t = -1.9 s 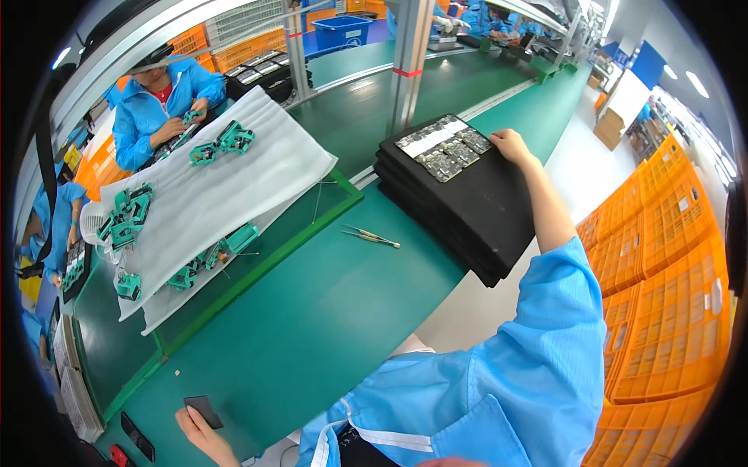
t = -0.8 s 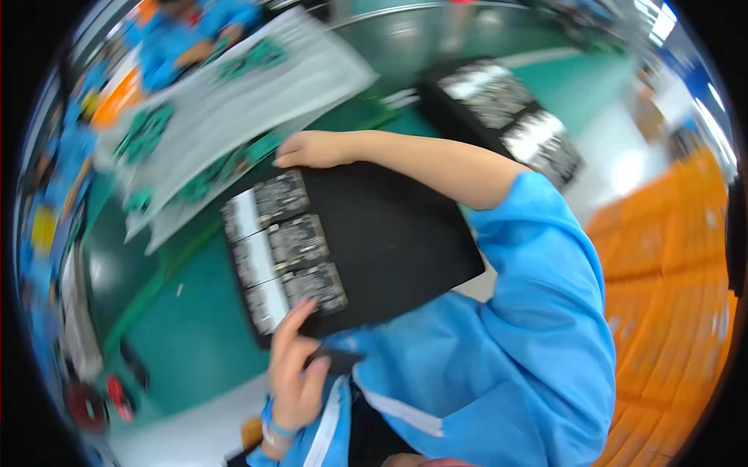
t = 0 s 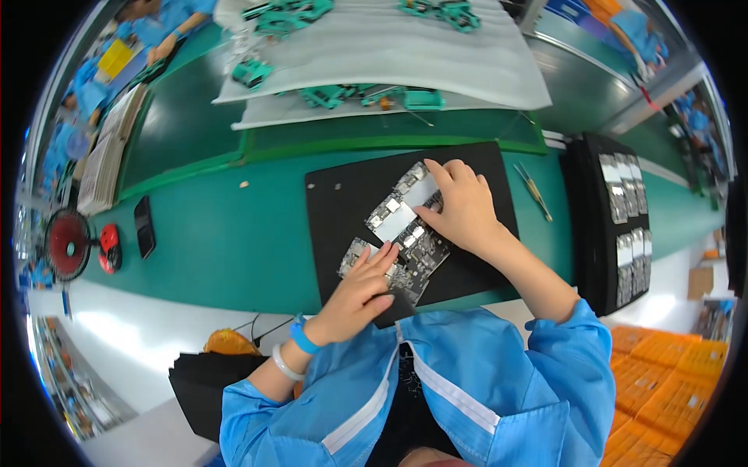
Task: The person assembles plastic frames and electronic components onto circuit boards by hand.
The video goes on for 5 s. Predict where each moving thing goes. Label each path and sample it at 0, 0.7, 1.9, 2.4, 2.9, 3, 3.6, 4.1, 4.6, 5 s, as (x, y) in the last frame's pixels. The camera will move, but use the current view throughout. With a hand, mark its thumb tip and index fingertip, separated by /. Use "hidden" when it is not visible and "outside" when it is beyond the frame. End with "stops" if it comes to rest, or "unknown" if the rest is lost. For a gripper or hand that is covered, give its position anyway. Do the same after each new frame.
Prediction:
circuit board with white label: (365, 264) (365, 264) (365, 264) (365, 264) (365, 264) (365, 264) (382, 245) (383, 242) (382, 260) (382, 260)
circuit board with white label: (406, 231) (432, 243) stops
circuit board with white label: (423, 193) (473, 229) stops
small dark square pad: (394, 308) (467, 286) (435, 282) (403, 292) (407, 291) (398, 293) (372, 299) (375, 299) (355, 274) (341, 267)
left hand: (394, 300)/(379, 300) (467, 283)/(450, 277) (447, 270)/(430, 266) (409, 279)/(393, 278) (408, 278)/(394, 275) (398, 282)/(381, 281) (371, 291)/(353, 292) (371, 290)/(355, 291) (340, 260)/(347, 271) (327, 254)/(339, 258)
right hand: (422, 208)/(429, 164) (528, 193)/(533, 190) (471, 242)/(468, 216) (432, 252)/(426, 226) (434, 252)/(427, 225) (435, 253)/(427, 227) (394, 266)/(383, 239) (399, 263)/(389, 234) (496, 156)/(499, 143) (421, 121)/(424, 115)

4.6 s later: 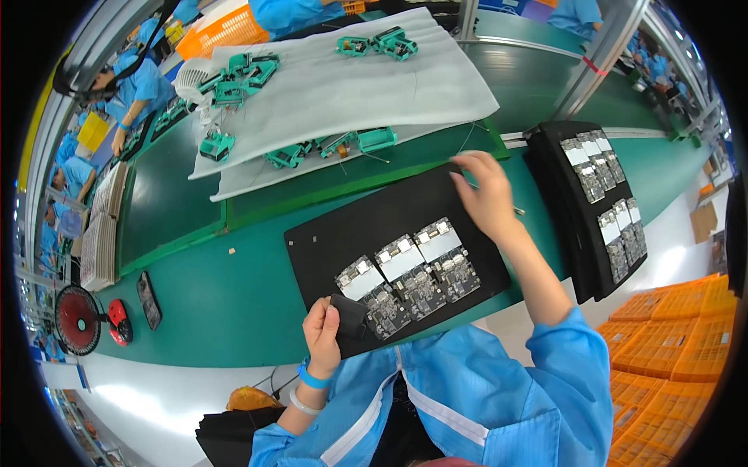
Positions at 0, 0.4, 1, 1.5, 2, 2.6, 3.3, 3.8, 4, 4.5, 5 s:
small dark square pad: (347, 316) (332, 312) (307, 280) (376, 339) (356, 326) (368, 299) (370, 292) (373, 289) stops
green plastic frame assembly: (376, 140) (370, 146) (370, 274) (341, 235) (344, 256) (348, 254) (347, 262) stops
left hand: (330, 306)/(339, 315) (317, 303)/(330, 305) (285, 267)/(309, 280) (378, 339)/(363, 339) (355, 334)/(346, 330) (359, 315)/(358, 298) (366, 305)/(364, 291) stops
right hand: (457, 175)/(457, 161) (381, 159)/(381, 153) (366, 299)/(354, 260) (355, 248)/(350, 224) (355, 265)/(353, 248) (360, 261)/(358, 247) (362, 267)/(359, 251) (361, 268)/(359, 253) (361, 269)/(359, 255) (349, 178)/(341, 154) (354, 149)/(348, 145)

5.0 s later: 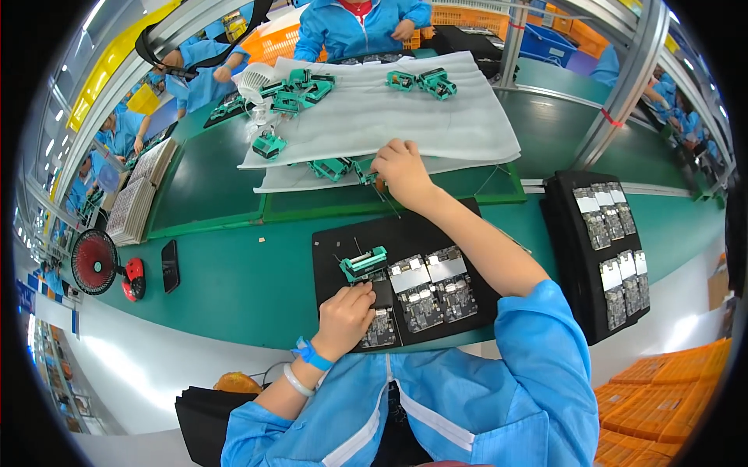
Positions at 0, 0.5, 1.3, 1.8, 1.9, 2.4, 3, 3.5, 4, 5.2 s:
small dark square pad: (378, 294) (379, 236) (437, 341) (423, 345) (422, 346) (423, 345) (407, 295) (412, 287) (416, 287) (418, 284)
green plastic frame assembly: (374, 174) (411, 218) (424, 225) (403, 251) (404, 250) (402, 252) (402, 252) (400, 254) (399, 255) (401, 248)
left hand: (370, 307)/(372, 296) (357, 229)/(373, 217) (433, 342)/(424, 337) (418, 349)/(405, 344) (418, 349)/(405, 345) (418, 349)/(405, 345) (392, 311)/(397, 292) (403, 299)/(406, 284) (405, 297)/(407, 288) (409, 296)/(412, 286)
right hand: (385, 173)/(381, 169) (433, 217)/(410, 207) (427, 239)/(425, 222) (406, 265)/(408, 248) (406, 263)/(409, 246) (407, 264)/(410, 251) (411, 263)/(411, 252) (409, 263)/(413, 251) (408, 265)/(413, 253) (352, 171)/(343, 166)

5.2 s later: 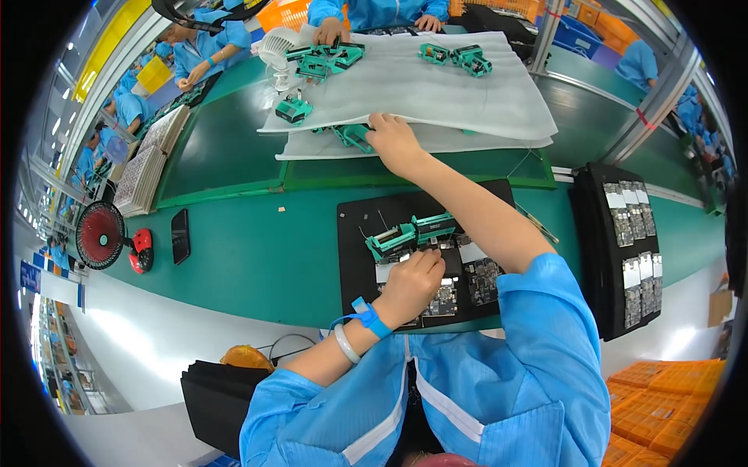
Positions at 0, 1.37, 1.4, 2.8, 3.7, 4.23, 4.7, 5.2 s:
small dark square pad: (446, 263) (476, 325) (476, 325) (486, 270) stops
green plastic frame assembly: (356, 137) (485, 220) (482, 222) (477, 229) stops
left hand: (435, 275)/(440, 264) (470, 327)/(459, 320) (471, 327)/(459, 320) (471, 284)/(483, 270) (477, 274)/(484, 264) stops
right hand: (380, 141)/(372, 136) (483, 237)/(489, 221) (481, 237)/(488, 222) (479, 243)/(485, 227) (480, 243)/(489, 233) (481, 242)/(490, 231) stops

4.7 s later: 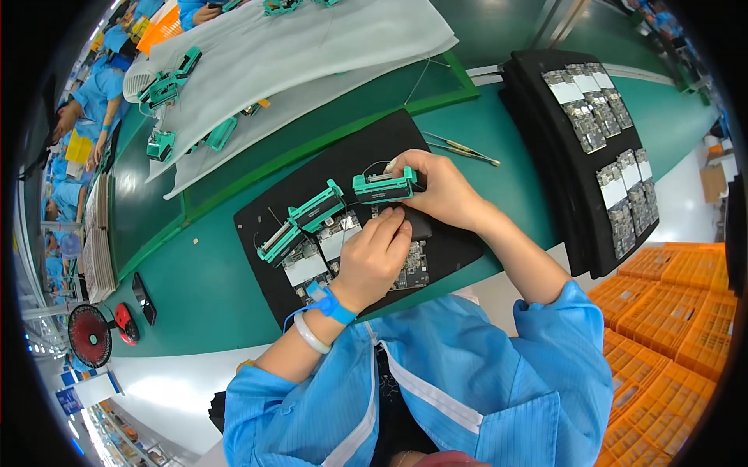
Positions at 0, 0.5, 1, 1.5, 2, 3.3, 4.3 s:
black foam tray: (356, 215) (356, 215) (356, 215) (356, 215) (343, 251) (191, 299) (117, 217)
circuit board with white label: (307, 272) (307, 272) (307, 272) (298, 279) (289, 285) (191, 350) hidden
circuit board with white label: (341, 244) (341, 244) (341, 244) (336, 260) (331, 274) (200, 327) hidden
circuit board with white label: (404, 248) (404, 248) (404, 248) (404, 248) (378, 268) (205, 304) hidden
small dark square pad: (415, 225) (414, 227) (411, 228) (341, 274) (282, 222) (187, 360) hidden
green plastic frame assembly: (280, 243) (280, 243) (280, 243) (280, 243) hidden (151, 328) hidden
green plastic frame assembly: (317, 207) (317, 207) (317, 207) (317, 207) hidden (149, 306) hidden
green plastic frame assembly: (386, 186) (387, 185) (382, 188) (357, 180) (322, 186) (161, 269) hidden
left hand: (401, 238)/(404, 225) (401, 238)/(405, 227) (397, 234)/(400, 226) (331, 271)/(324, 263) (277, 225)/(284, 179) (188, 365)/(187, 349) (114, 248)/(112, 243)
right hand: (397, 197)/(399, 180) (397, 196)/(398, 178) (394, 196)/(394, 179) (366, 200)/(373, 160) (343, 186)/(351, 153) (237, 254)/(223, 225) (376, 252)/(365, 240)

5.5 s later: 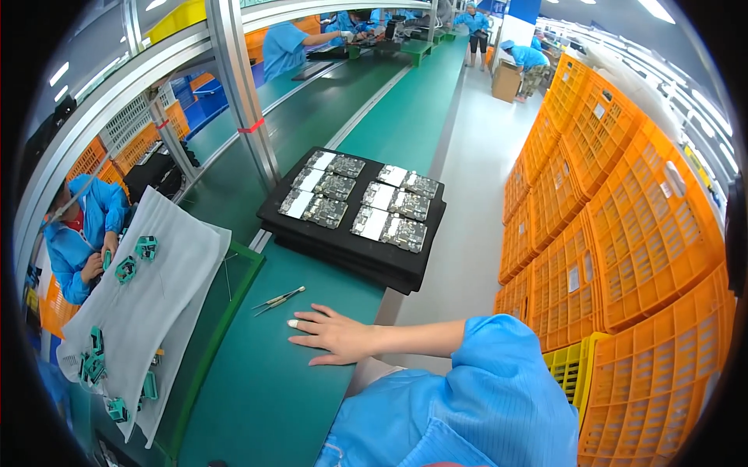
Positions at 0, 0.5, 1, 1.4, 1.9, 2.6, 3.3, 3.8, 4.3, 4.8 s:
left hand: outside outside/(225, 466) outside unknown
right hand: (315, 364)/(293, 339) (315, 362)/(292, 339) (323, 359)/(300, 338) (314, 354)/(295, 338) (308, 371)/(289, 364) (310, 356)/(293, 353) (301, 347)/(286, 344) (304, 340)/(289, 339) (296, 361)/(281, 358) (290, 357)/(259, 291)

